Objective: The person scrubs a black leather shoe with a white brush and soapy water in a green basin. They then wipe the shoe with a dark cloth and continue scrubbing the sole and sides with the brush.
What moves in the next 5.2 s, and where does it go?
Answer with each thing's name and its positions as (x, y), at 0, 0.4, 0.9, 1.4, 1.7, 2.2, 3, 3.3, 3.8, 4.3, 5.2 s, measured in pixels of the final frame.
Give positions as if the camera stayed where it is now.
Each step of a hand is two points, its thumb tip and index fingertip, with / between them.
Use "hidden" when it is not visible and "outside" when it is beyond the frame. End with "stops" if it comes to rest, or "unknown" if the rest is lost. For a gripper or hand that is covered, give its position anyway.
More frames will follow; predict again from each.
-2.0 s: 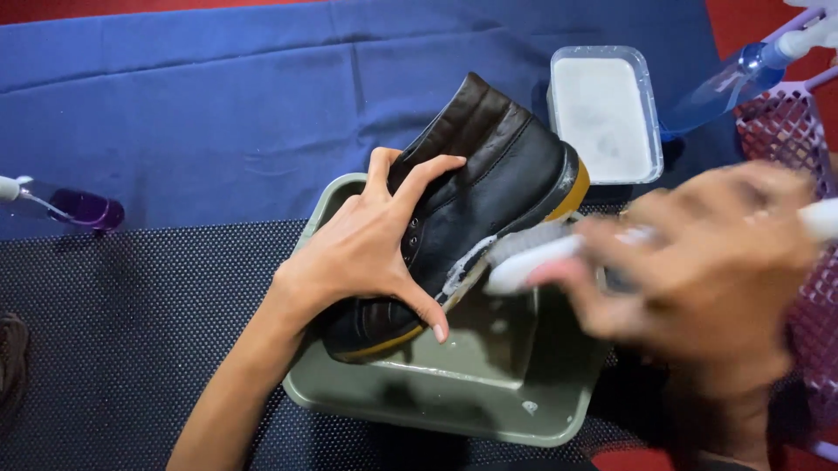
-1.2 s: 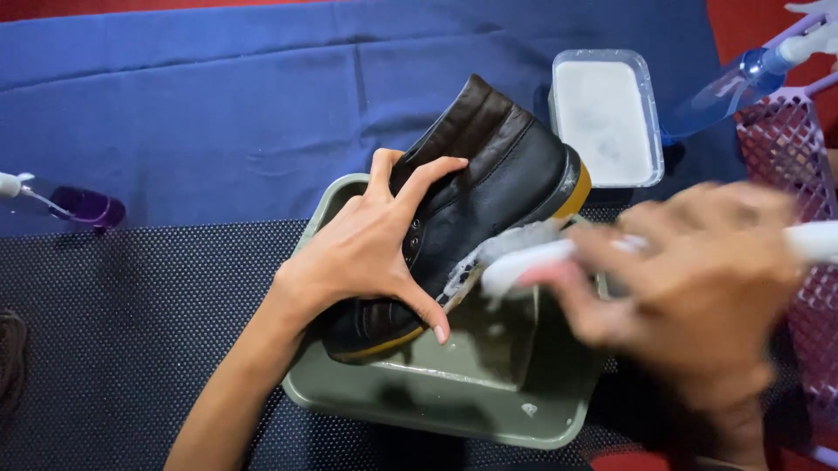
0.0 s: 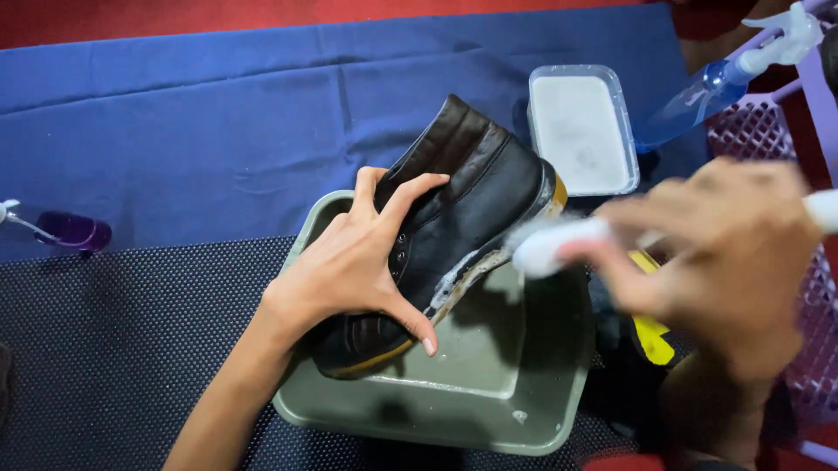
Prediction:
white scrub brush: (694, 229) (660, 246) (622, 271) (625, 261) (564, 294) (562, 294) (652, 257) (640, 273) (669, 254) (672, 251) (671, 241)
left hand: (437, 361)/(439, 179) (436, 360)/(440, 178) (435, 362)/(440, 179) (431, 362)/(439, 179) (397, 371)/(436, 175) (392, 373)/(435, 173) (408, 376)/(438, 178) stops
right hand: (568, 229)/(613, 214) (524, 266)/(573, 246) (491, 281)/(537, 258) (493, 286)/(529, 249) (464, 321)/(500, 284) (451, 325)/(487, 287) (526, 256)/(584, 253) (519, 268)/(567, 262) (539, 250)/(594, 253) (551, 253)/(597, 236) (567, 231)/(618, 212)

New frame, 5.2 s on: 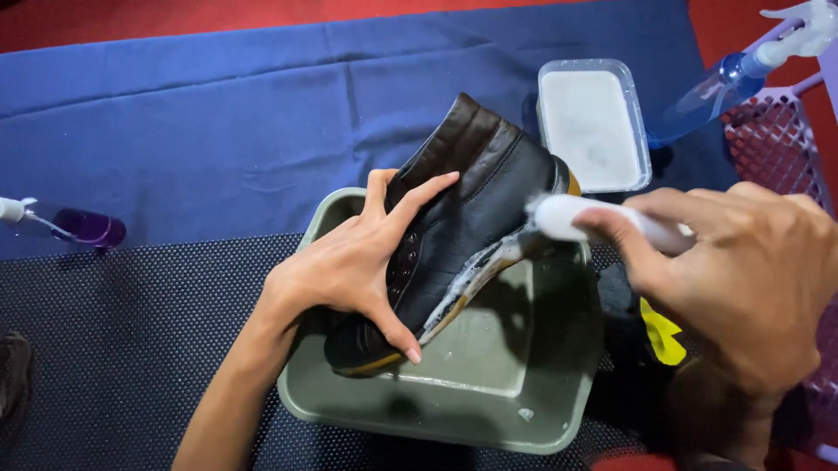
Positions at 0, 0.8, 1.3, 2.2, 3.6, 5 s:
white scrub brush: (681, 238) (673, 262) (672, 273) (664, 274) (640, 276) (542, 322)
left hand: (417, 369)/(447, 176) (416, 370)/(447, 177) (415, 370)/(445, 175) (416, 369)/(446, 175) (415, 366)/(446, 174) (399, 374)/(443, 171)
right hand: (574, 228)/(627, 209) (553, 244)/(598, 240) (557, 249)/(608, 236) (548, 238)/(604, 245) (511, 287)/(567, 258) (425, 363)/(478, 325)

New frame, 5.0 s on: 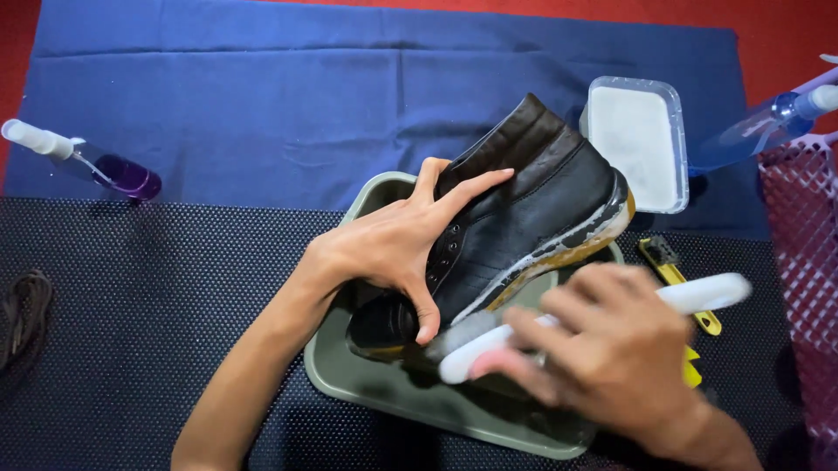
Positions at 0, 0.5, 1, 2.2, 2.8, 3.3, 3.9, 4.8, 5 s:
white scrub brush: (593, 324) (567, 341) (583, 343) (753, 261) (733, 271) (748, 275) (720, 320) (621, 339) (607, 346)
left hand: (436, 359)/(503, 166) (437, 357)/(503, 166) (438, 357)/(504, 166) (446, 362)/(509, 171) (450, 365)/(509, 175) (462, 373)/(512, 179) (459, 371)/(512, 179) (448, 357)/(508, 175) (445, 361)/(507, 173)
right hand: (468, 349)/(524, 320) (452, 362)/(516, 334) (463, 356)/(532, 332) (654, 245)/(696, 249) (646, 242)/(690, 258) (654, 248)/(697, 265) (595, 291)/(657, 290) (489, 350)/(570, 351) (488, 345)/(570, 350)

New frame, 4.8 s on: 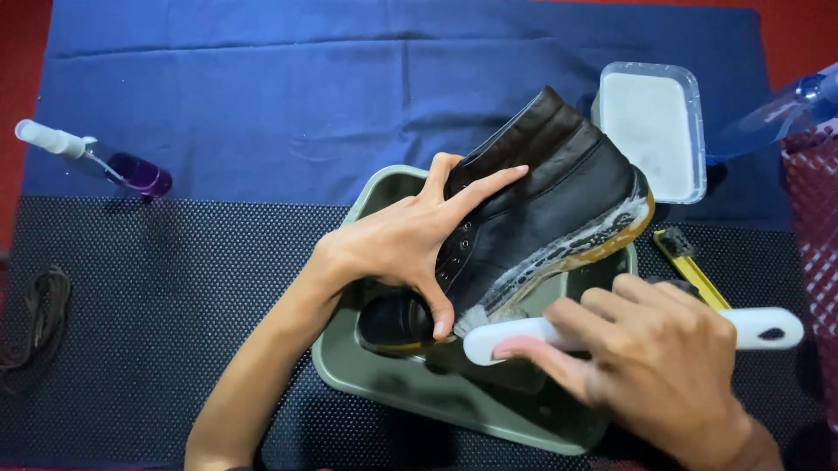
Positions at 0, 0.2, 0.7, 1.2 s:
white scrub brush: (632, 334) (618, 340) (600, 336) (696, 291)
right hand: (497, 344)/(580, 345) (496, 339)/(579, 344) (479, 352)/(562, 346) (554, 307)/(630, 305)

